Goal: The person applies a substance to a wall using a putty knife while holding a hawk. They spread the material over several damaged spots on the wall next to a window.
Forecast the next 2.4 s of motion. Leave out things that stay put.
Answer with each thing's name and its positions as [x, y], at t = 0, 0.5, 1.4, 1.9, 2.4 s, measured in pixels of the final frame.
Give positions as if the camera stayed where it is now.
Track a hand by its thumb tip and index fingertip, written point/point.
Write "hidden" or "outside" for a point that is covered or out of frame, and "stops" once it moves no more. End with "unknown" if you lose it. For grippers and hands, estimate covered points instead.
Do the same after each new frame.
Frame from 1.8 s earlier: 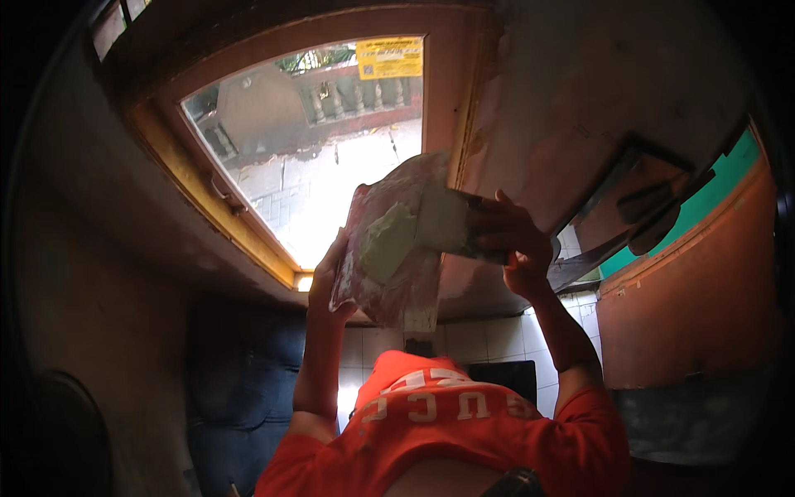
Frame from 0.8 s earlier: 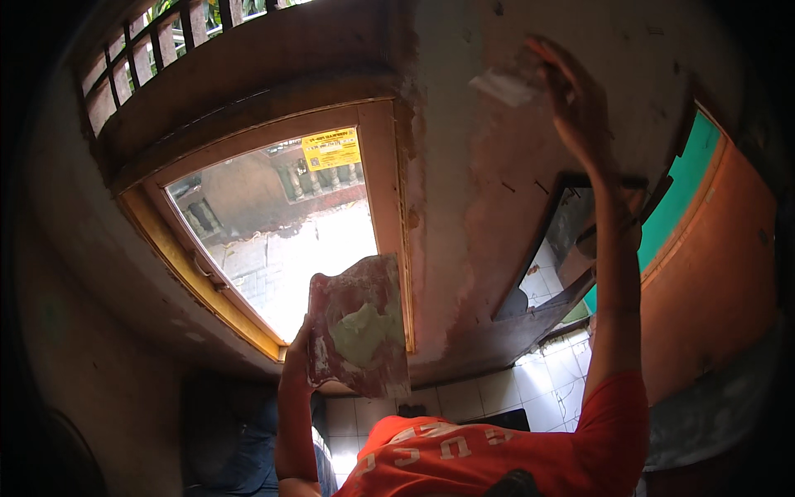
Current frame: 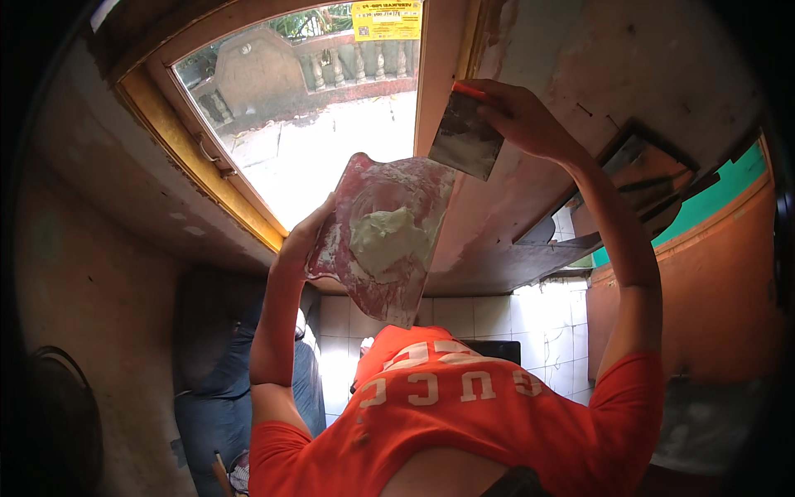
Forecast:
red plastic hawk board with putty: [385, 236] [380, 240] [376, 253] [378, 246] [383, 243]
putty knife with orange grip: [468, 132] [445, 176] [427, 220] [424, 232] [428, 201]
left hand: [328, 194]/[355, 191] [340, 206]/[358, 202] [345, 216]/[365, 221] [339, 221]/[359, 220] [340, 223]/[367, 221]
right hand: [483, 112]/[460, 88] [459, 158]/[443, 138] [436, 204]/[420, 188] [428, 218]/[414, 208] [438, 182]/[428, 172]

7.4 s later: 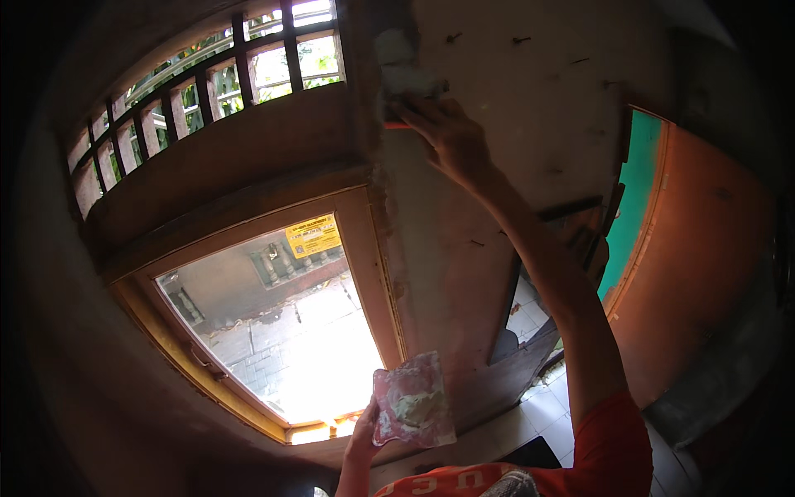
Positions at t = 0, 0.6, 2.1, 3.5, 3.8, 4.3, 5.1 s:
red plastic hawk board with putty: hidden [392, 385] [361, 384] [361, 434] [363, 434] [354, 411] [349, 406]
putty knife with orange grip: [411, 98] [433, 80] [442, 363] [405, 419] [399, 373] [382, 382] [400, 389]
right hand: [429, 132]/[402, 105] [468, 94]/[462, 76] [473, 361]/[461, 358] [409, 402]/[392, 395] [409, 358]/[398, 349] [403, 394]/[407, 388] [422, 407]/[423, 397]

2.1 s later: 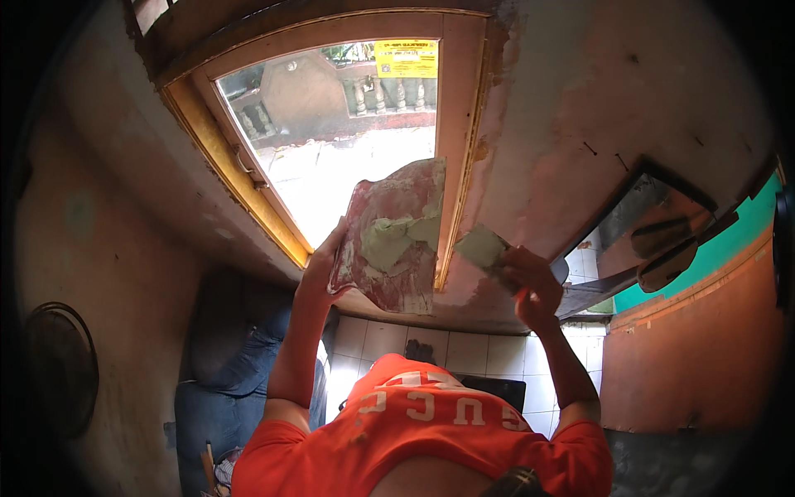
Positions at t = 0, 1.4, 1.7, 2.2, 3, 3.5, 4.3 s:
red plastic hawk board with putty: [393, 237] [369, 290] [371, 291] [373, 263] [370, 256] [365, 262] [361, 282]
putty knife with orange grip: [489, 256] [420, 295] [438, 244] [415, 244] [431, 261] [456, 216] [447, 234]
left hand: [338, 220]/[363, 216] [342, 260]/[362, 261] [339, 259]/[359, 258] [331, 250]/[358, 243] [320, 248]/[350, 243] [312, 251]/[345, 246] [318, 246]/[340, 250]
right hand: [522, 273]/[512, 263] [433, 280]/[421, 263] [457, 232]/[451, 216] [430, 269]/[438, 264] [442, 293]/[450, 282] [472, 237]/[473, 215] [468, 220]/[464, 196]

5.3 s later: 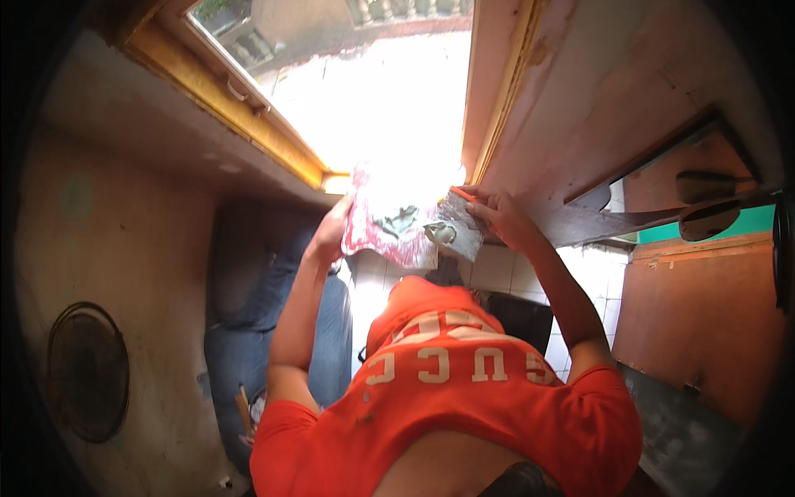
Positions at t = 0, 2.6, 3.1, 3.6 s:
red plastic hawk board with putty: [393, 219] hidden hidden [451, 214]

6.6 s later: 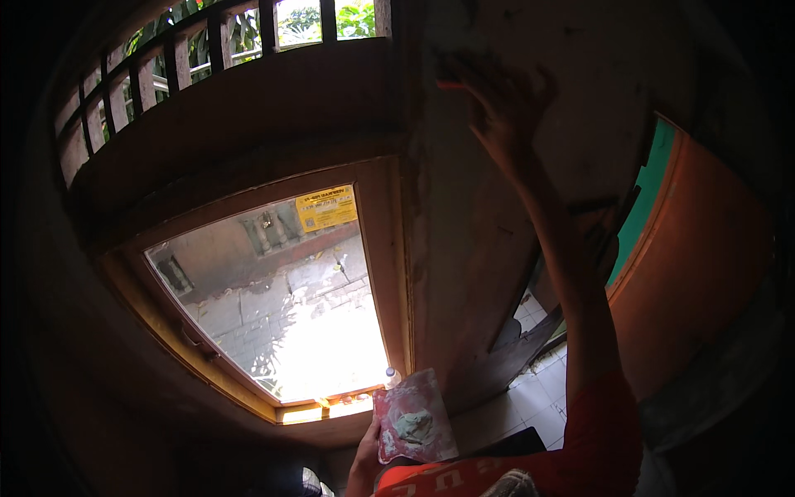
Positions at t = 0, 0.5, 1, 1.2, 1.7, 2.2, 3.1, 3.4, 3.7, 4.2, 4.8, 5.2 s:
red plastic hawk board with putty: hidden hidden [414, 423] [414, 424] [416, 427] [418, 429] [383, 395] [360, 365] [392, 352] [391, 343] [346, 350] [373, 384]
putty knife with orange grip: [461, 67] [455, 111] [455, 158] [455, 170] [468, 223] [459, 64] [395, 256] [411, 331] [441, 312] [456, 330] [499, 193] [406, 23]
right hand: [479, 94]/[458, 66] [472, 134]/[449, 106] [466, 178]/[450, 153] [463, 190]/[446, 164] [477, 236]/[466, 214] [480, 93]/[456, 73] [437, 263]/[429, 252] [436, 344]/[426, 338] [458, 332]/[450, 318] [481, 345]/[469, 334] [528, 192]/[541, 151] outside

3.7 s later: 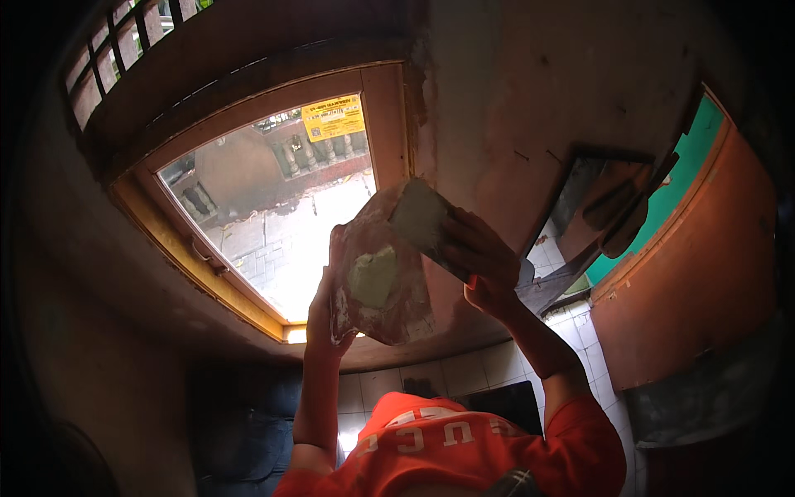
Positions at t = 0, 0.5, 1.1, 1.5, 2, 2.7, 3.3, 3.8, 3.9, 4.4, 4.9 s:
red plastic hawk board with putty: [379, 267] [384, 260] [340, 263] [365, 303] [368, 306] [375, 307] [379, 309] stops
putty knife with orange grip: [435, 229] [452, 253] [510, 107] outside outside outside outside [403, 18] [409, 30] [413, 76] [399, 246]
left hand: [331, 292]/[346, 250] [327, 258]/[354, 239] [287, 273]/[315, 258] [313, 306]/[339, 291] [318, 307]/[346, 295] [324, 308]/[352, 297] [333, 305]/[361, 295] [329, 310]/[358, 302] [331, 310]/[360, 302] [337, 310]/[365, 303] [332, 305]/[360, 298]
right hand: [452, 254]/[443, 236] [478, 275]/[466, 260] [545, 111]/[561, 69] unknown

